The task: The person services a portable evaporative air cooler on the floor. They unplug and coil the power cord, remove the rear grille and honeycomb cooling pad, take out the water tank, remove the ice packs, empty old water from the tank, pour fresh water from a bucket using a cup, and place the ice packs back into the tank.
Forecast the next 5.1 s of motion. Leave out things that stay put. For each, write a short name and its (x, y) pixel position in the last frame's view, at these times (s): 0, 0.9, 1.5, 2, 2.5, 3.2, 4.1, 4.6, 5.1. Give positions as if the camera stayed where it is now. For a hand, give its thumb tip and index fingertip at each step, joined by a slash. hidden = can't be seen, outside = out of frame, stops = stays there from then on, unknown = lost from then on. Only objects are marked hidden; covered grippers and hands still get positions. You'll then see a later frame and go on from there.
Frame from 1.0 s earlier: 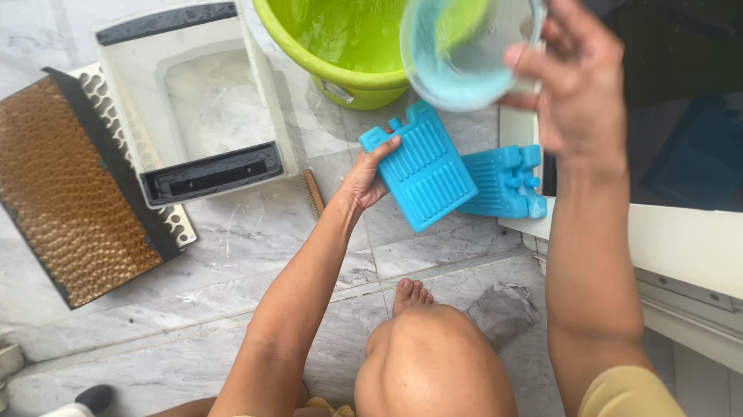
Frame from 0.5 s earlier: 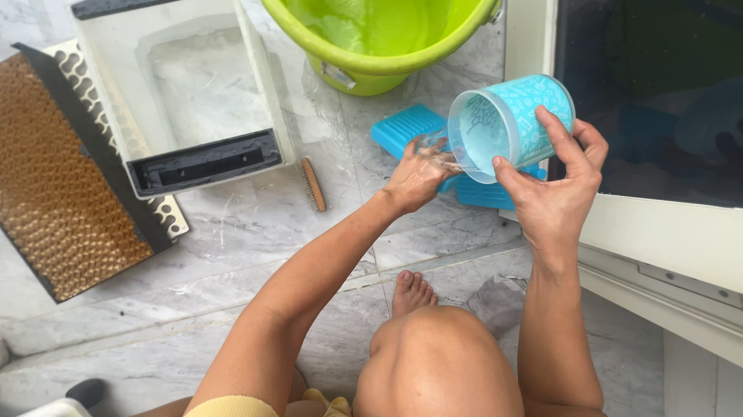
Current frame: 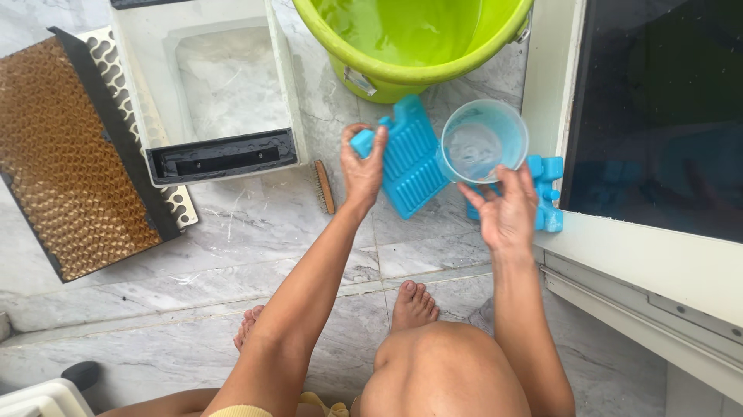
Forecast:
translucent blue plastic cup: (483, 142) (438, 129) stops
blue ribbed ice pack: (405, 158) (384, 183) (384, 165) (406, 163) (234, 40) (253, 111) (233, 109) stops
blue ribbed ice pack: (534, 195) (534, 195) (534, 195) (534, 195) (534, 195) (534, 195) (508, 183) (479, 203) (370, 180)
left hand: (384, 131)/(372, 132) (336, 136)/(352, 150) (326, 128)/(346, 140) (366, 139)/(381, 128) (236, 50)/outside (251, 96)/(265, 91) (456, 202)/(469, 172) (457, 220)/(445, 170) (356, 166)/(348, 153)
right hand: (502, 168)/(510, 146) (401, 129)/(414, 99) (388, 170)/(416, 134) (407, 185)/(438, 161) (276, 77)/(289, 33) (222, 97)/(197, 66) (492, 211)/(535, 187) (476, 216)/(499, 194) (439, 138)/(436, 135)

